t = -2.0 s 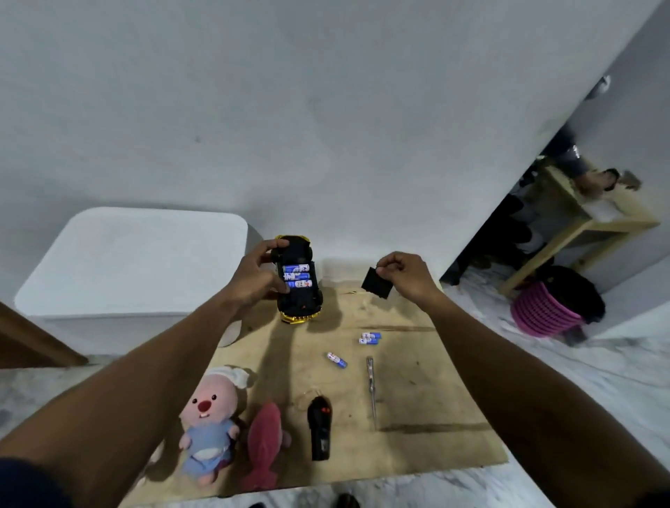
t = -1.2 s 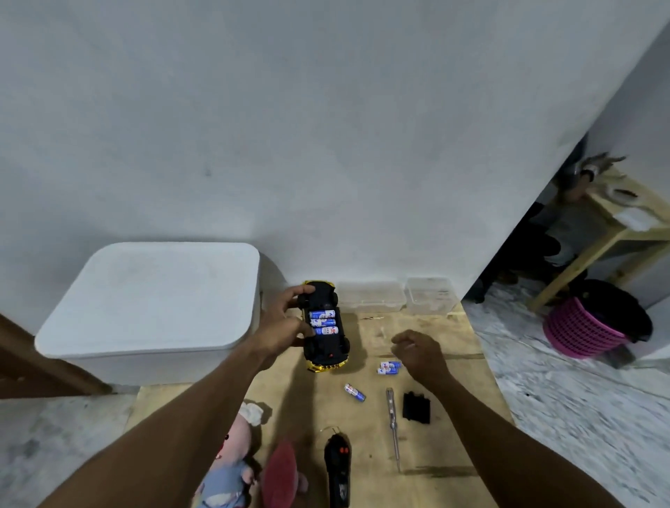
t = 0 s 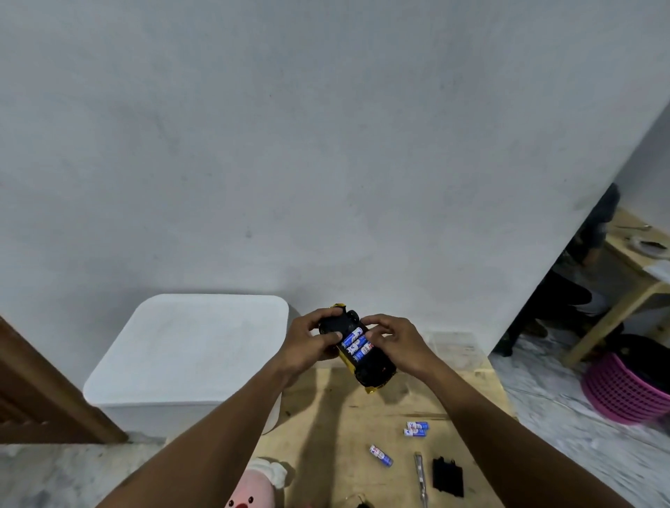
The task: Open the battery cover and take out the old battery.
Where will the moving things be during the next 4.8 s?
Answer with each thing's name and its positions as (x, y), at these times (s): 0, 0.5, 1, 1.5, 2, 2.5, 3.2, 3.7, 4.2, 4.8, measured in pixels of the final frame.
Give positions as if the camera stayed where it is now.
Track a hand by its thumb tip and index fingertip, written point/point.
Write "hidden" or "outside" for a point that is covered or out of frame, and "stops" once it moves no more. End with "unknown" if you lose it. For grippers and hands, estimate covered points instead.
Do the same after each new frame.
black and yellow toy car: (357, 347) (353, 340) (345, 334) (346, 331) (348, 338) (345, 342) (342, 337) (338, 333) (333, 322) (333, 318)
blue and white AA battery: (352, 337) (350, 335) (342, 328) (348, 317) (379, 314) (380, 311) (380, 307) hidden hidden hidden
blue and white AA battery: (357, 345) (356, 341) (348, 334) (347, 333) (350, 336) (349, 338) (355, 307) (386, 323) hidden hidden
blue and white AA battery: (362, 352) (361, 348) (355, 341) (356, 334) (357, 341) (357, 340) (348, 338) (347, 334) (343, 323) (349, 316)
left hand: (339, 336)/(344, 313) (333, 332)/(340, 308) (328, 328)/(333, 300) (332, 324)/(330, 297) (326, 331)/(333, 302) (322, 334)/(330, 306) (315, 329)/(322, 303) (314, 327)/(319, 300) (311, 320)/(314, 291) (317, 318)/(319, 289)
right hand: (368, 333)/(360, 323) (365, 331)/(356, 320) (352, 328)/(348, 319) (355, 311)/(358, 304) (362, 322)/(359, 317) (343, 346)/(343, 330) (356, 304)/(354, 306) (370, 305)/(364, 306) (343, 323)/(345, 314) (341, 318)/(347, 309)

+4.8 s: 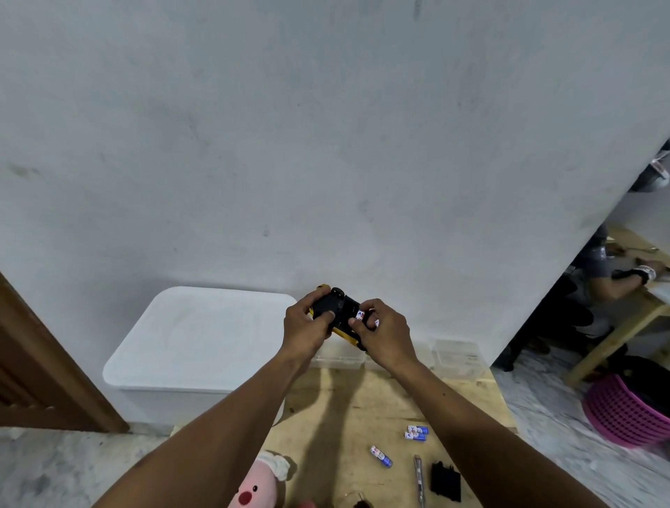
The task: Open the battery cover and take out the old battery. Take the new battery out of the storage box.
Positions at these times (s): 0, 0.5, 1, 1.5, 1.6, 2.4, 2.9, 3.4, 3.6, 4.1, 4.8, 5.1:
black and yellow toy car: (344, 317) (346, 316) (354, 345) (355, 415) (353, 422) (349, 440) stops
blue and white AA battery: (359, 316) (357, 322) (381, 311) (413, 357) (417, 363) hidden hidden hidden hidden hidden hidden hidden
small clear plastic box with lid: (457, 358) (457, 358) (457, 358) (457, 358) (457, 358) (457, 358) (457, 358) (466, 354) (462, 354) (460, 354) (461, 352) (469, 348)
left hand: (329, 317)/(332, 289) (329, 313)/(332, 285) (324, 323)/(341, 310) (341, 377)/(353, 373) (339, 383)/(352, 378) (345, 377)/(349, 361) (412, 350)/(416, 342) (453, 362)/(455, 348) (457, 363)/(456, 348) (456, 364)/(454, 351) (455, 359)/(456, 344) (453, 333)/(454, 330)
right hand: (351, 318)/(358, 310) (357, 312)/(365, 313) (381, 302)/(383, 303) (399, 326)/(395, 336) (401, 329)/(397, 342) (394, 338)/(404, 362) (460, 356)/(471, 376) (472, 370)/(475, 348) (470, 366)/(468, 348) (473, 387)/(471, 363) (473, 363)/(470, 357) (478, 347)/(490, 347)

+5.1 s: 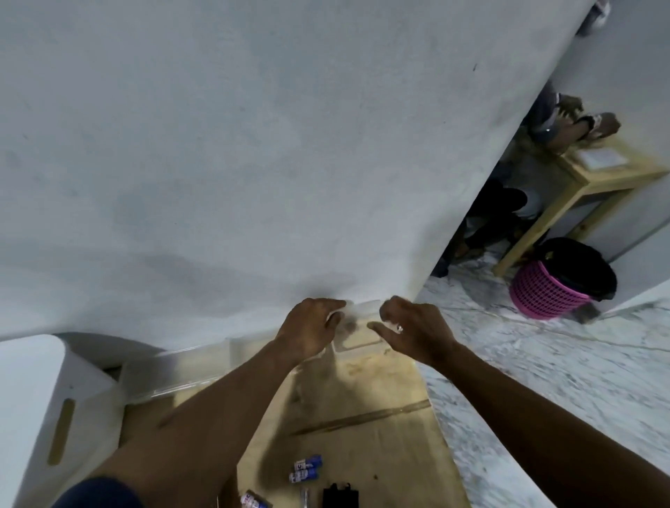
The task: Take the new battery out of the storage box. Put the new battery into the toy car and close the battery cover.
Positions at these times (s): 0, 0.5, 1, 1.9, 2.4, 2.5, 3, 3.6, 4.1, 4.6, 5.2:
black and yellow toy car: outside outside outside outside outside (197, 501) (203, 491) (189, 472) (185, 472) (177, 463) (60, 421)
blue and white AA battery: (254, 501) (254, 501) (254, 501) (254, 501) (254, 501) (254, 501) (249, 497) hidden hidden hidden (89, 372)
blue and white AA battery: (304, 476) (304, 476) (304, 476) (304, 476) (304, 476) (304, 476) (304, 476) (299, 480) (299, 450) (290, 430) hidden
small clear plastic box with lid: (360, 328) (363, 323) (362, 334) (355, 336) (347, 345) stops
left hand: (339, 310)/(344, 301) (341, 301)/(347, 298) (338, 322)/(344, 310) (341, 358)/(346, 341) (205, 427)/(207, 400) (195, 454)/(186, 416) (192, 481)/(187, 454) (175, 459)/(171, 433) (173, 459)/(169, 434) (160, 451)/(159, 424) (48, 364)/(65, 338)
right hand: (371, 326)/(387, 322) (341, 343)/(354, 340) (371, 315)/(369, 314) (367, 357)/(365, 333) (320, 418)/(313, 402) (293, 459)/(289, 443) outside/(243, 482) (301, 482)/(295, 459) (297, 458)/(294, 451) (283, 433)/(282, 428) (91, 364)/(100, 351)

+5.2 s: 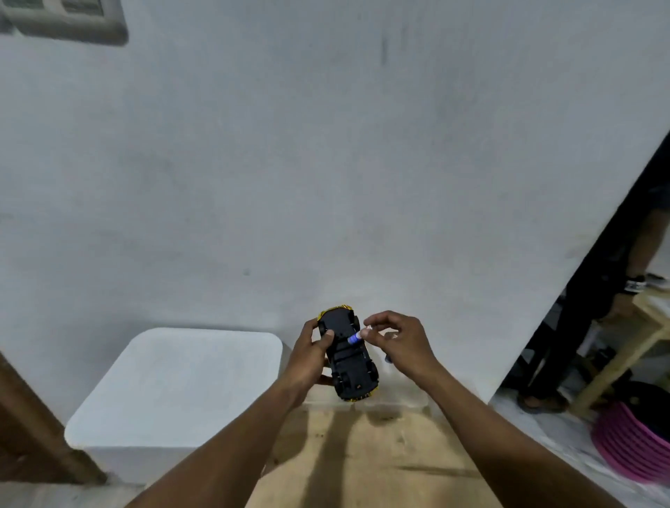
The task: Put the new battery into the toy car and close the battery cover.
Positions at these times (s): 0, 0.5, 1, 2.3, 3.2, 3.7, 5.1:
black and yellow toy car: (349, 353) (344, 330) (339, 329) (337, 326) (331, 327) (329, 324) (327, 319)
blue and white AA battery: (359, 335) (344, 319) (339, 319) (335, 315) (330, 317) (329, 313) (328, 307)
blue and white AA battery: hidden hidden hidden (352, 311) (337, 318) (330, 321) (329, 315)
left hand: (332, 330)/(333, 322) (329, 306)/(332, 293) (327, 303)/(330, 291) (321, 305)/(323, 299) (321, 305)/(317, 294) (316, 304)/(311, 292) (312, 301)/(310, 290)
right hand: (362, 331)/(366, 326) (345, 315)/(359, 321) (343, 317)/(350, 317) (342, 316)/(358, 303) (333, 329)/(327, 328) (338, 329)/(326, 323) (339, 309)/(340, 299)

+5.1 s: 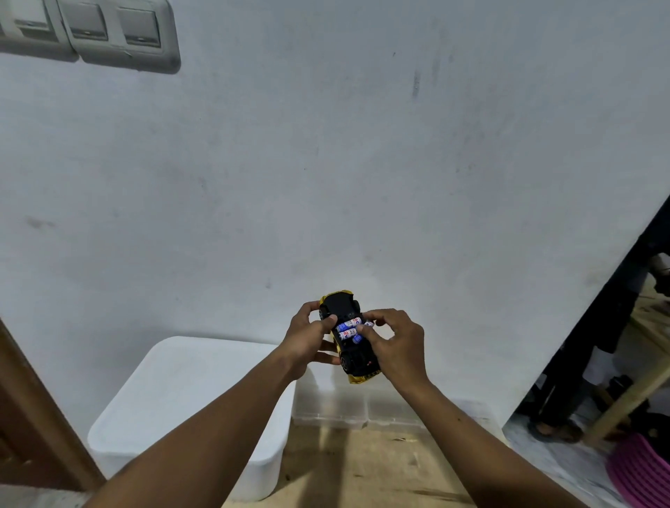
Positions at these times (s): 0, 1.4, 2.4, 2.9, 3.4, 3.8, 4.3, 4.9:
black and yellow toy car: (350, 336) (358, 366) (360, 391) (357, 372) (352, 364) (350, 360) (347, 357) (345, 353)
black battery cover: hidden outside outside (402, 385) (360, 370) (354, 366) (349, 361) (346, 356)
blue and white AA battery: (349, 324) (359, 355) (360, 382) (358, 362) hidden hidden hidden hidden
blue and white AA battery: (350, 332) (359, 364) (361, 390) (358, 371) hidden hidden hidden hidden
blue and white AA battery: (362, 333) (360, 373) (361, 399) (359, 380) hidden hidden hidden hidden
left hand: (334, 317)/(331, 307) (345, 354)/(341, 337) (349, 376)/(346, 360) (345, 356)/(344, 339) (338, 339)/(342, 326) (335, 336)/(338, 324) (331, 333)/(334, 320) (337, 335)/(332, 316)
right hand: (361, 327)/(363, 317) (425, 399)/(421, 396) outside (401, 375)/(404, 369) (362, 356)/(362, 347) (359, 349)/(358, 343) (347, 350)/(346, 339) (342, 349)/(349, 322)

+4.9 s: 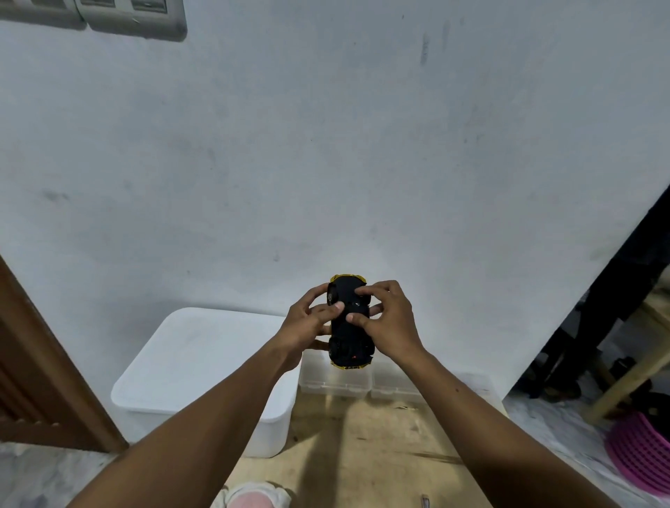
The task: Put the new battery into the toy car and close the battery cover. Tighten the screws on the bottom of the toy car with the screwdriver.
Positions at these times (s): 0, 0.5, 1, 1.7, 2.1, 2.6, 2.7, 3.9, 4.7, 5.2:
black and yellow toy car: (350, 320) (347, 320) (347, 317) (346, 316) (343, 318) (341, 320) (342, 321) (335, 327) (337, 314) (337, 315)
black battery cover: (351, 317) (348, 318) (347, 315) (345, 314) (343, 316) (341, 319) (342, 320) (338, 325) (338, 314) (338, 317)
clear-handled screwdriver: (425, 502) (425, 502) (425, 502) (425, 502) (425, 502) (425, 502) (425, 502) (418, 488) (360, 261) (358, 269)
left hand: (343, 303)/(338, 285) (344, 307)/(335, 287) (342, 303)/(334, 282) (340, 303)/(334, 283) (338, 305)/(332, 284) (337, 307)/(330, 287) (337, 307)/(331, 287) (325, 313)/(344, 306) (326, 300)/(346, 293) (326, 300)/(346, 292)
right hand: (347, 317)/(354, 292) (356, 306)/(353, 304) (359, 302)/(352, 301) (356, 298)/(353, 299) (353, 301)/(352, 302) (351, 301)/(350, 303) (350, 299)/(353, 303) (423, 461)/(417, 461) (378, 255)/(385, 220) (375, 261)/(380, 226)

